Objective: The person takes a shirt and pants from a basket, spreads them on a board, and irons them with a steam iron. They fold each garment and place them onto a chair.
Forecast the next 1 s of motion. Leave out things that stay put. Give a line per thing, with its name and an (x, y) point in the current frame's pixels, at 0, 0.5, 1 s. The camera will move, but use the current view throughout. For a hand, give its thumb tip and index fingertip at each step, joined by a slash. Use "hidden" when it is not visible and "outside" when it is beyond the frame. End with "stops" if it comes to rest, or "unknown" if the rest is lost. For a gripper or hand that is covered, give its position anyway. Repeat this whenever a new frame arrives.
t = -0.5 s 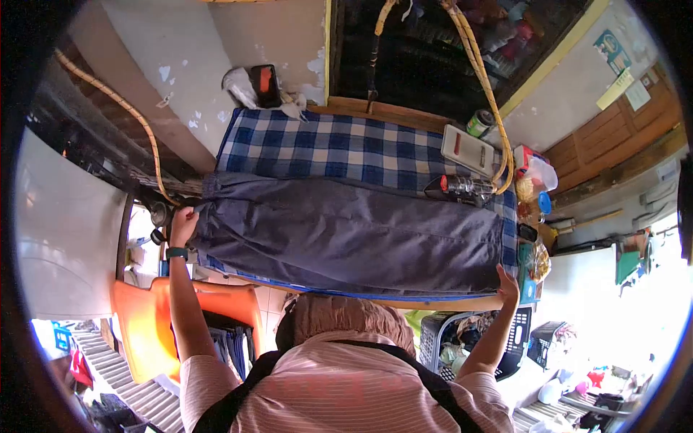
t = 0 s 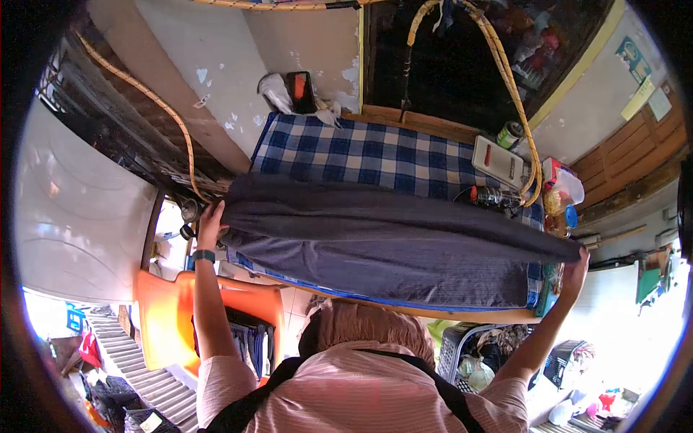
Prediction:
dark grey pants: (384, 236) (389, 249) (384, 244)
left hand: (222, 198)/(222, 198) (238, 211)/(229, 206) (244, 193)/(246, 198)
right hand: (586, 243)/(579, 238) (529, 288)/(531, 283) (520, 247)/(530, 252)

